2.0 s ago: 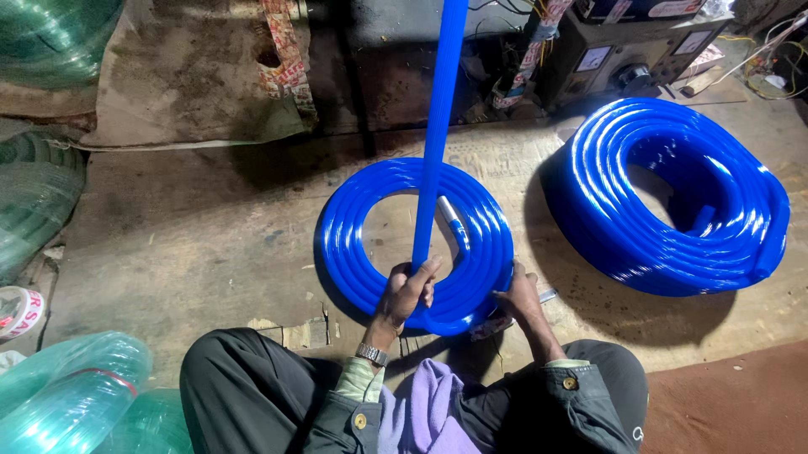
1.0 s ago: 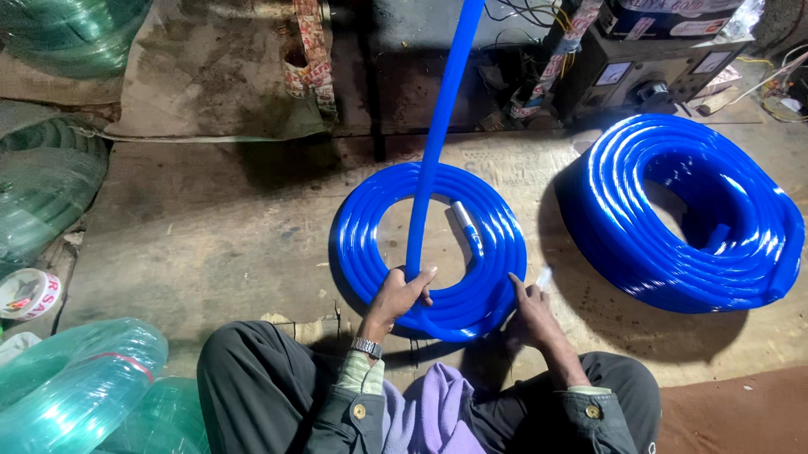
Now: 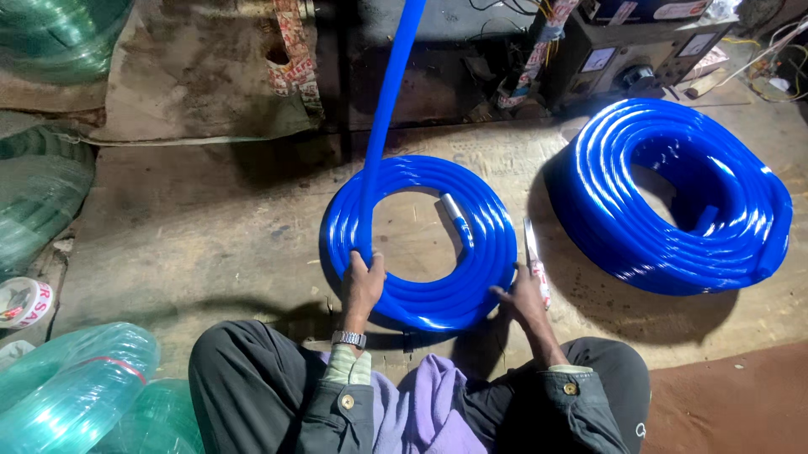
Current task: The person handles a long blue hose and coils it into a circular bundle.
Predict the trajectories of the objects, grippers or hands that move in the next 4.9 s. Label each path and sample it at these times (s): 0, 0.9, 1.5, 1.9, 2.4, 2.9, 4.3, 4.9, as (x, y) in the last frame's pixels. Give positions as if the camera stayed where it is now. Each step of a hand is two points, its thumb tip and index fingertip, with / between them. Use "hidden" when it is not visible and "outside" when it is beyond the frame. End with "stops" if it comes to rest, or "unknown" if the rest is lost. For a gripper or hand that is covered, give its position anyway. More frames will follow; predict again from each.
left hand: (377, 254)/(375, 260) (342, 239)/(312, 211) (332, 234)/(327, 238) (333, 232)/(312, 219) (331, 222)/(309, 211) (328, 216)/(311, 205) (328, 221)/(314, 207) (326, 224)/(329, 206)
right hand: (488, 288)/(512, 265) (449, 336)/(450, 317) (452, 336)/(446, 320) (435, 336)/(438, 327) (417, 336)/(408, 333) (405, 329)/(392, 325) (401, 340)/(381, 323) (433, 345)/(414, 332)

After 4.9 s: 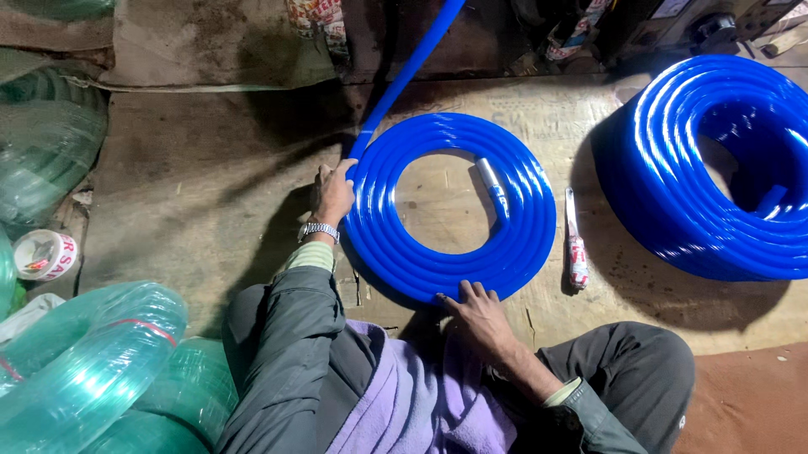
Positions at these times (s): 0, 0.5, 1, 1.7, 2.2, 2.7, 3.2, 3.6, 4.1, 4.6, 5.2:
right hand: (462, 314)/(442, 300) (432, 316)/(412, 298) (473, 126)/(473, 94) (521, 34)/(519, 21) (529, 59)/(536, 46) (534, 80)/(541, 65) (534, 91)/(542, 77) (537, 105)/(545, 87) (544, 112)/(553, 94) (600, 51)/(613, 17) (608, 115)/(626, 104)

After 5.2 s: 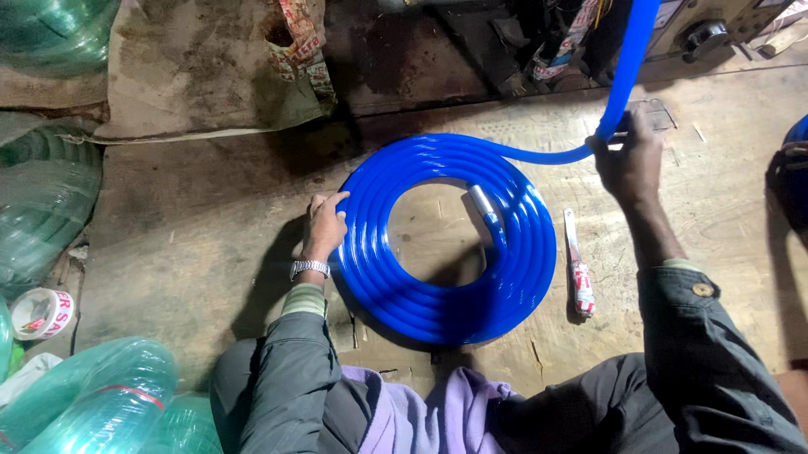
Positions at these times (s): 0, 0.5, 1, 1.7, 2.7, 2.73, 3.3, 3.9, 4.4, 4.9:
long blue hose with metal end: (446, 237) (445, 238) (445, 239) (443, 238) (444, 241) (444, 241) (449, 240) (455, 251) (454, 247) (457, 245)
left hand: (342, 214)/(347, 193) (334, 223)/(340, 203) (344, 236)/(341, 207) (338, 246)/(336, 222) (347, 230)/(340, 230) (349, 227)/(341, 229) (392, 161)/(401, 165) (564, 136)/(515, 90) (564, 211)/(557, 190) (530, 239)/(537, 212)
right hand: (591, 138)/(607, 127) (575, 172)/(603, 165) (576, 177)/(604, 171) (554, 210)/(582, 202) (564, 236)/(578, 215) (565, 239)/(577, 219) (554, 261)/(552, 237) (560, 261)/(539, 249) (548, 237)/(573, 235) (563, 237)/(581, 226)

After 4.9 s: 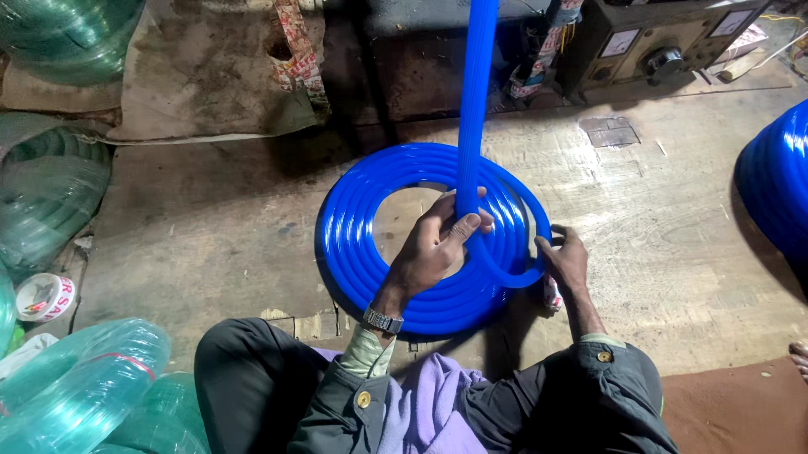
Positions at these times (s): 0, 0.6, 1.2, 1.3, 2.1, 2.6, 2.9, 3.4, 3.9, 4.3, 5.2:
long blue hose with metal end: (431, 237) (427, 237) (424, 236) stops
knife with red and white taped handle: (550, 275) (550, 275) (543, 255) (550, 258) (562, 262) stops
left hand: (477, 215)/(486, 196) (469, 235)/(478, 221) (459, 253)/(470, 243) (461, 252)/(470, 249) (434, 244)/(431, 249) (382, 209)/(376, 194) (368, 214)/(359, 206) (333, 225)/(345, 215) (336, 227)/(349, 219) (345, 233)/(356, 230) (344, 250)/(351, 252)
right hand: (532, 237)/(550, 228) (523, 255)/(539, 240) (524, 265)/(535, 240) (525, 264)/(535, 242) (505, 274)/(527, 249) (480, 303)/(484, 300) (479, 308)/(480, 303) (490, 322)/(483, 302) (489, 313)/(486, 301) (489, 315)/(480, 303) (472, 327)/(463, 317)

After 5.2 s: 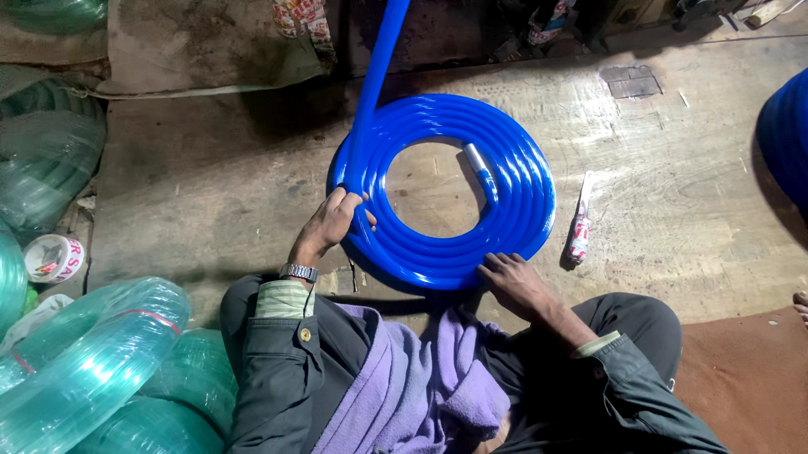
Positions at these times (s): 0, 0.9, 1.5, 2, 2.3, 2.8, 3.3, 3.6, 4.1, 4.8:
left hand: (372, 202)/(375, 206) (360, 202)/(333, 190) (354, 207)/(330, 196) (352, 214)/(320, 193) (355, 215)/(322, 186) (353, 149)/(339, 136) (348, 145)/(337, 135) (342, 142)/(334, 136) (342, 152)/(333, 144) (343, 155)/(333, 154)
right hand: (491, 283)/(482, 273) (476, 284)/(464, 280) (461, 295)/(449, 280) (446, 294)/(444, 276) (413, 284)/(408, 262) (363, 272)/(363, 238) (368, 270)/(361, 238) (366, 269)/(360, 241) stops

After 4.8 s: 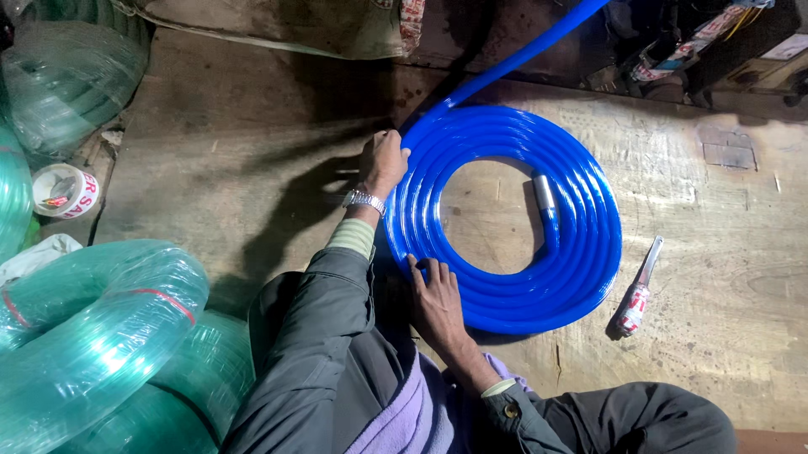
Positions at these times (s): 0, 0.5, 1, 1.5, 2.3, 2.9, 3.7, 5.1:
left hand: (410, 151)/(400, 147) (411, 152)/(402, 145) (412, 146)/(425, 128) stops
right hand: (409, 289)/(412, 260) (505, 168)/(521, 146) outside (706, 25)/(719, 20) (675, 97)/(686, 91) (637, 119)/(654, 113) (626, 139)/(639, 132) (719, 154)/(734, 143)

